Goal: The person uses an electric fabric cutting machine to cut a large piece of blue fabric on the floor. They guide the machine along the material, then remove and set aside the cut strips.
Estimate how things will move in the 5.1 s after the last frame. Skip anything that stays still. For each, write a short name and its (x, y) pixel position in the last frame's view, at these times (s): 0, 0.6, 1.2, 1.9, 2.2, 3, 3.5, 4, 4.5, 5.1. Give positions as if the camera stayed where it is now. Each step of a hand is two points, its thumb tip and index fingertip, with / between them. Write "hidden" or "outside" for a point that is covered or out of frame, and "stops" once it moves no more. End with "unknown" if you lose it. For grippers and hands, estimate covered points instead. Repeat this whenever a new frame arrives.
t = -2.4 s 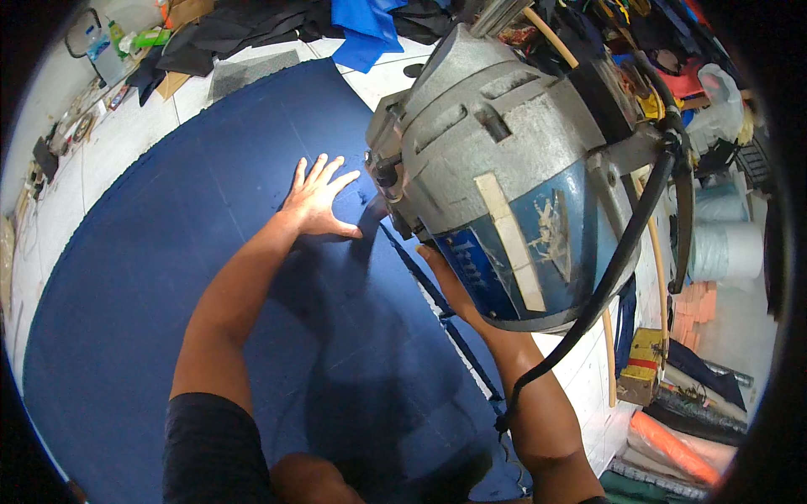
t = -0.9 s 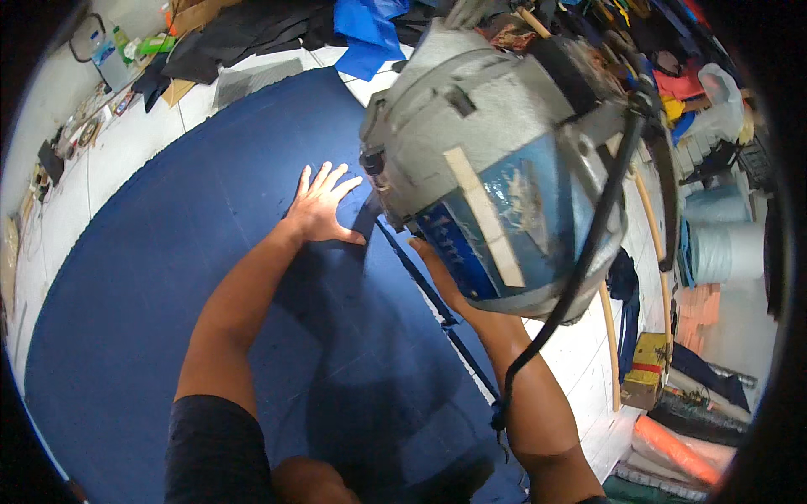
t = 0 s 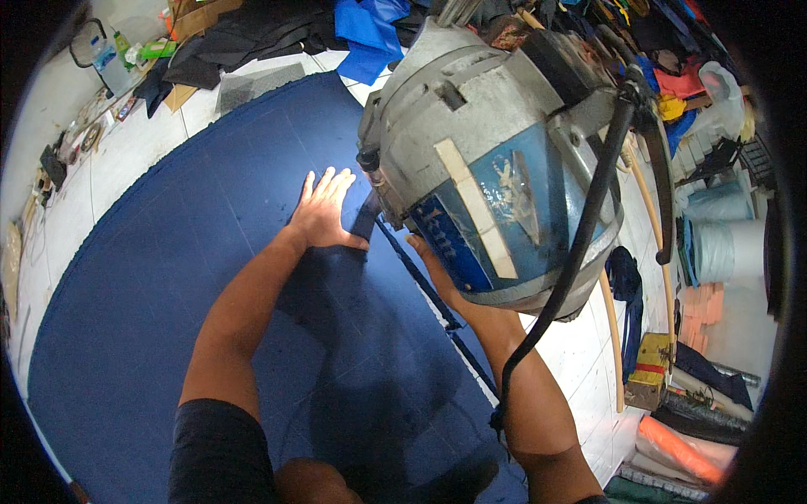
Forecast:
electric fabric cutting machine: (482, 174) (476, 167) (480, 167) (475, 167) (491, 191) stops
cut stack of blue fabric strips: hidden hidden hidden hidden (537, 460) (515, 411) (510, 411) (525, 429) stops
left hand: (362, 247)/(347, 176) (364, 246)/(340, 171) (271, 296)/(229, 268) (269, 293)/(230, 268) (263, 288)/(226, 262) (220, 461)/(193, 407) outside outside outside outside
right hand: (410, 240)/(428, 220) (407, 244)/(423, 217) (411, 238)/(427, 215) (387, 249)/(433, 204) (490, 307)/(507, 239) (522, 422)/(528, 404) (520, 421)/(524, 408) (528, 434)/(520, 424) (525, 441)/(521, 427) (526, 447)/(523, 431)

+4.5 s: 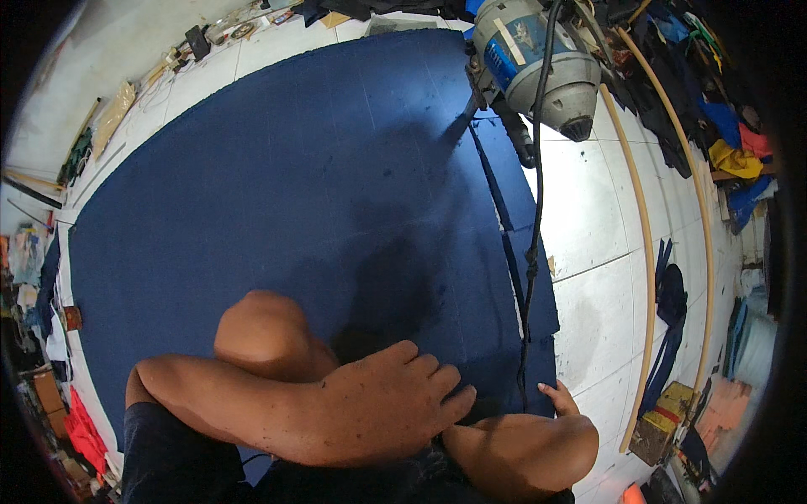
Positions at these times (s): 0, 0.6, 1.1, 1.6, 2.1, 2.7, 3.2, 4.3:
cut stack of blue fabric strips: (540, 373) (541, 372) (539, 376) (586, 383) (621, 332) (607, 298) (615, 305) (615, 305)
cut stack of blue fabric strips: (533, 282) (533, 282) (533, 282) (533, 282) (533, 282) (533, 282) (527, 284) (534, 310)
left hand: (439, 426)/(461, 392) (435, 417)/(461, 383) (434, 427)/(461, 392) (438, 420)/(461, 374) (476, 400)/(497, 351) (503, 390)/(523, 346) (472, 376)/(496, 332) (464, 390)/(477, 337)
right hand: (536, 384)/(535, 380) (534, 392)/(536, 386) (535, 394)/(538, 385) (590, 386)/(590, 382) (634, 329)/(627, 329) (610, 305)/(617, 302) (534, 305)/(540, 294) (540, 325)/(540, 315)

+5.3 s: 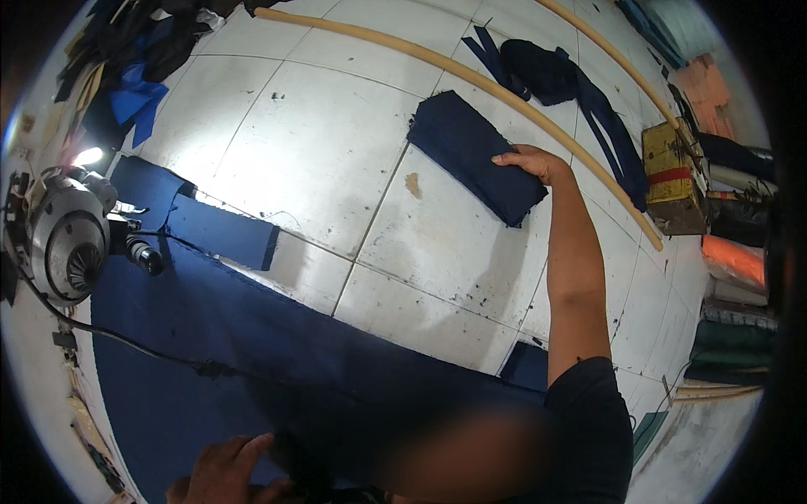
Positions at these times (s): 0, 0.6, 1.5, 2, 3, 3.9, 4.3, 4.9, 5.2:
cut stack of blue fabric strips: (222, 233) (222, 233) (223, 232) (296, 221) (443, 195) (431, 189) (431, 189) (431, 189) hidden
cut stack of blue fabric strips: (527, 365) (527, 365) (527, 365) (527, 365) (527, 365) (545, 375) (544, 372) (509, 291) (438, 208)
left hand: (284, 486)/(268, 439) (273, 482)/(261, 437) outside/(212, 494) outside/(211, 490) outside/(221, 476) (240, 479)/(223, 438) (245, 486)/(224, 450) (247, 494)/(225, 459) outside/(234, 481)
right hand: (494, 162)/(502, 158) (494, 171)/(510, 154) (238, 250)/(255, 231) (309, 240)/(312, 211) (458, 232)/(476, 216) (548, 369)/(552, 349) (557, 385)/(555, 359) (524, 289)/(532, 236) (448, 196)/(468, 158)

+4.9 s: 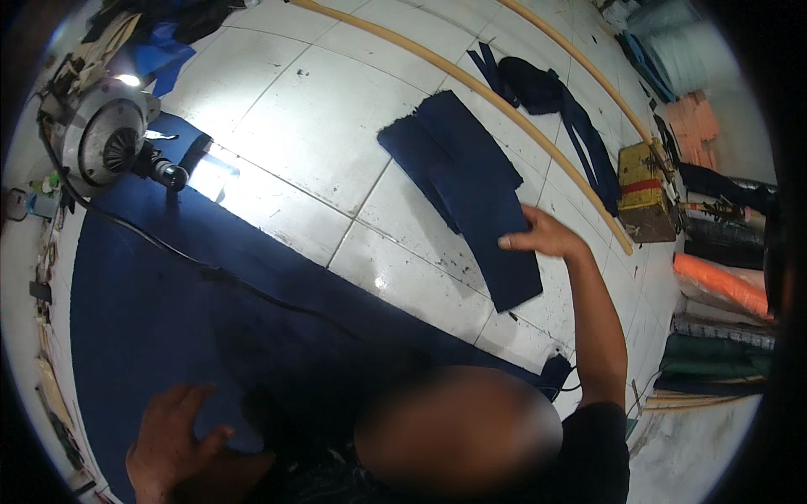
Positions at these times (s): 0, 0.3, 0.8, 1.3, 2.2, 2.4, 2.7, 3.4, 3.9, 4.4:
electric fabric cutting machine: (103, 139) (103, 139) (103, 139) (103, 139) (103, 139) (122, 124) (124, 123) (252, 94) (365, 110) (359, 121)
cut stack of blue fabric strips: (489, 233) (432, 169) (417, 166) stops
left hand: (224, 437)/(204, 393) (241, 462)/(214, 413) (238, 463)/(220, 415) (223, 453)/(208, 407) (236, 490)/(222, 441) (246, 503)/(231, 458) (247, 501)/(232, 456) (204, 499)/(199, 462) (126, 269)/(118, 259) (259, 223)/(266, 201)
right hand: (500, 244)/(507, 209) (438, 168)/(456, 145) (429, 164)/(436, 144) (397, 206)/(407, 184) (206, 192)/(218, 141) (185, 173)/(196, 145) (183, 174)/(193, 146) (326, 163)/(327, 128) (413, 192)/(419, 172) (409, 200)/(428, 198)

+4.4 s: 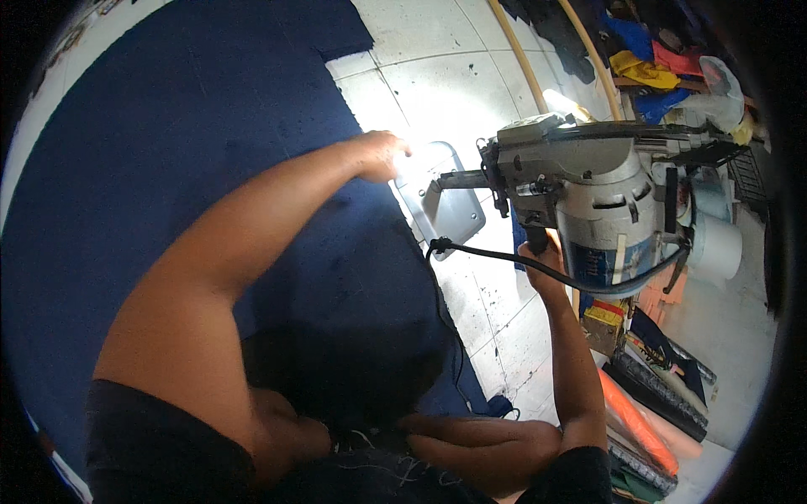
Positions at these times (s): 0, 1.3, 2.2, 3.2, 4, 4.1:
left hand: (392, 170)/(406, 153) (446, 208)/(446, 195) (449, 206)/(448, 194) (273, 106)/(272, 104) (465, 141)/(477, 140) (469, 139)/(479, 141)
right hand: (524, 245)/(532, 251) (529, 256)/(534, 258) (528, 253)/(535, 253) (517, 240)/(528, 229) (518, 239)/(527, 246) (520, 243)/(530, 250)

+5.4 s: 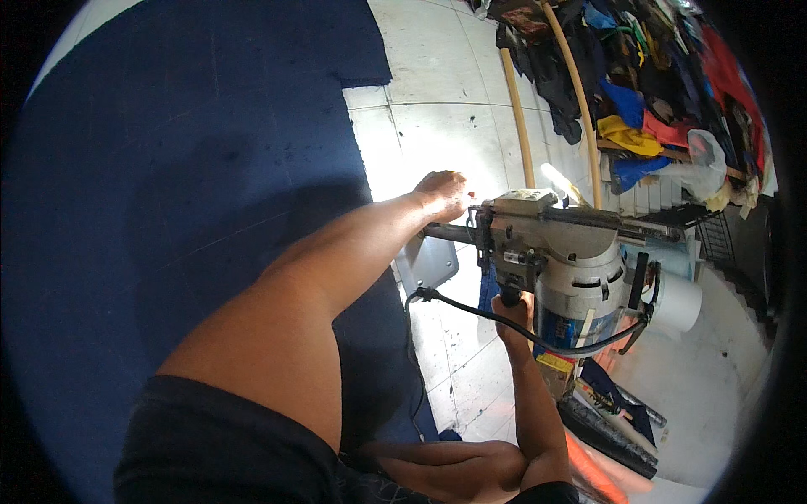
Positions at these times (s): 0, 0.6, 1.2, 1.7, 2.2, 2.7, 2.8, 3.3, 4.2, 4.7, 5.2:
left hand: (468, 197)/(472, 200) (462, 200)/(471, 202) (468, 199)/(471, 201) (453, 198)/(460, 197) (451, 201)/(455, 201) (452, 201)/(456, 198) (452, 202)/(456, 200) (443, 203)/(447, 202) (432, 207)/(440, 208) stops
right hand: (500, 296)/(503, 304) (500, 299)/(507, 304) (501, 301)/(509, 301) (499, 300)/(505, 300) (500, 300)/(505, 306) (498, 300)/(506, 307) (499, 299)/(507, 305) (502, 296)/(507, 302) (518, 294)/(515, 293) (517, 295)/(515, 290) (516, 293)/(509, 288)

